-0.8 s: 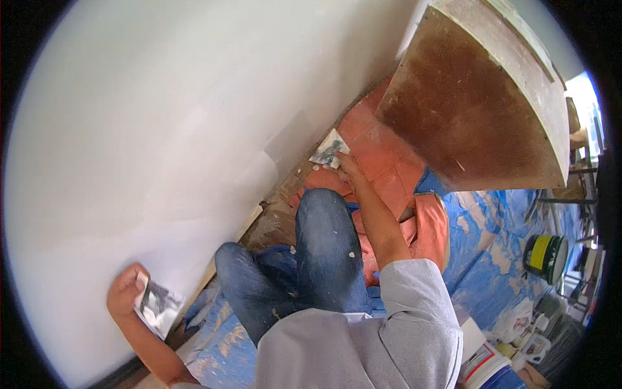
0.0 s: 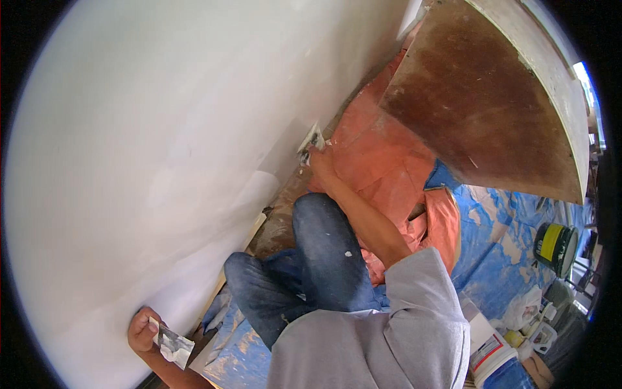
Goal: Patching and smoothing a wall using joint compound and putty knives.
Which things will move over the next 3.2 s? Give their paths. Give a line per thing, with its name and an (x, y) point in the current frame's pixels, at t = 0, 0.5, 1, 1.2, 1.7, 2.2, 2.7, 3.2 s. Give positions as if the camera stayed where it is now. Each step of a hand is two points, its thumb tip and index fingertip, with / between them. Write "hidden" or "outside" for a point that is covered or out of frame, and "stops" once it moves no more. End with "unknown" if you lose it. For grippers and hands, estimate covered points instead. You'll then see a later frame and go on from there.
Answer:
metal putty knife with joint compound: (311, 143) (316, 145) (282, 143) (303, 162) (324, 143) (282, 163) (291, 170) (306, 170)
right hand: (310, 148)/(312, 143) (317, 146)/(319, 143) (280, 155)/(290, 139) (293, 170)/(305, 159) (322, 146)/(330, 144) (287, 171)/(293, 160) (299, 170)/(305, 168) (305, 171)/(317, 167)

